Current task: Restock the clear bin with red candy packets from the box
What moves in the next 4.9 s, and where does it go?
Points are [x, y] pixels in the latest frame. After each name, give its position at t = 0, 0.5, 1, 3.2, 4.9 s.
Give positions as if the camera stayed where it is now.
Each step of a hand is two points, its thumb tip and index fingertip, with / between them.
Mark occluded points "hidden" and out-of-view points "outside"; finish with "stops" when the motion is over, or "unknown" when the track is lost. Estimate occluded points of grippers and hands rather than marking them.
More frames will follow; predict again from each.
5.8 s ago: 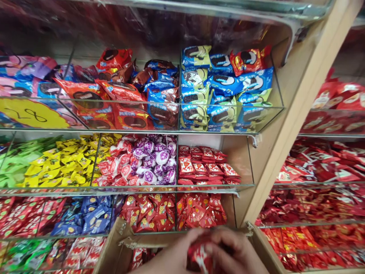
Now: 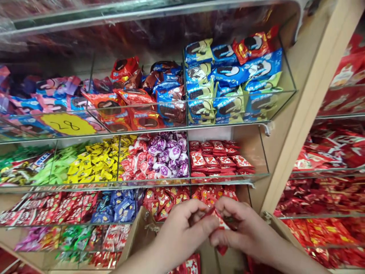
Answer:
red and white candy packet: [220, 228] [214, 220] [211, 213] [219, 162] hidden
left hand: [216, 217]/[214, 223] [202, 199]/[203, 215] [199, 195]/[204, 214] [211, 165]/[209, 166] unknown
right hand: [212, 243]/[218, 230] [212, 226]/[211, 213] [232, 233]/[214, 215] [227, 167]/[221, 161] unknown

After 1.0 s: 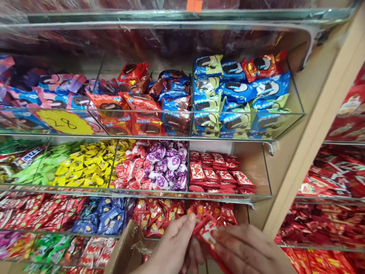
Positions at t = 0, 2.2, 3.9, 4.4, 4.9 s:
red and white candy packet: [210, 237] [220, 177] hidden hidden hidden
red and white candy packet: hidden hidden hidden [215, 272] [213, 232]
left hand: [198, 213]/[201, 236] [212, 179]/[210, 180] unknown
right hand: [234, 267]/[214, 243] [229, 183]/[223, 176] unknown

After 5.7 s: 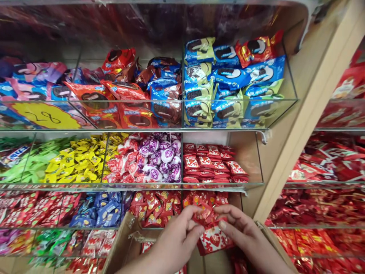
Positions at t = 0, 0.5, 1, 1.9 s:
red and white candy packet: [214, 239] [215, 227] [219, 180] [198, 176]
left hand: [203, 224]/[203, 216] [211, 239]/[205, 212] [199, 224]/[198, 207] [192, 220]/[199, 210]
right hand: [221, 222]/[221, 228] [221, 225]/[219, 217] [225, 185]/[226, 183] [206, 170]/[204, 174]

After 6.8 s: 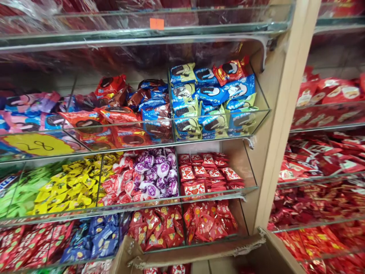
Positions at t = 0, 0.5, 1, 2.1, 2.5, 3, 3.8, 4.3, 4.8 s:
red and white candy packet: hidden [206, 272] [209, 262] [208, 250] [220, 232] [220, 182] [220, 187] stops

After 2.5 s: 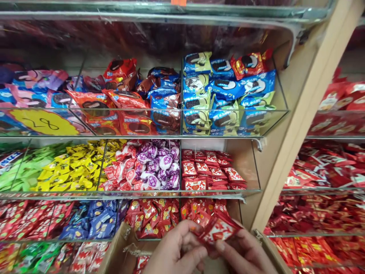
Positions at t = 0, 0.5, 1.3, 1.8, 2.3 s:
red and white candy packet: [195, 183] [202, 184] [202, 185] hidden hidden
red and white candy packet: [219, 231] [222, 181] [222, 186] stops
left hand: [205, 249]/[204, 240] [191, 177]/[192, 182] [196, 176]/[198, 179] [212, 181]/[209, 181] [215, 187]/[204, 183]
right hand: [223, 241]/[215, 227] [228, 176]/[219, 180] [231, 178]/[228, 181] [229, 180]/[225, 182] [229, 182]/[230, 182]

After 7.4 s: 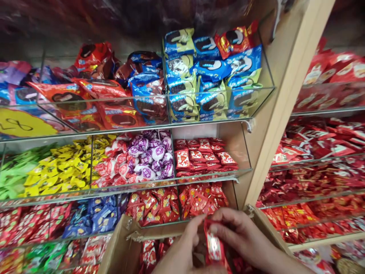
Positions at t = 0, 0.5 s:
red and white candy packet: [214, 247] [206, 220]
left hand: [223, 262]/[213, 219] [206, 226]/[201, 199]
right hand: [211, 229]/[213, 235] [213, 209]/[212, 218]

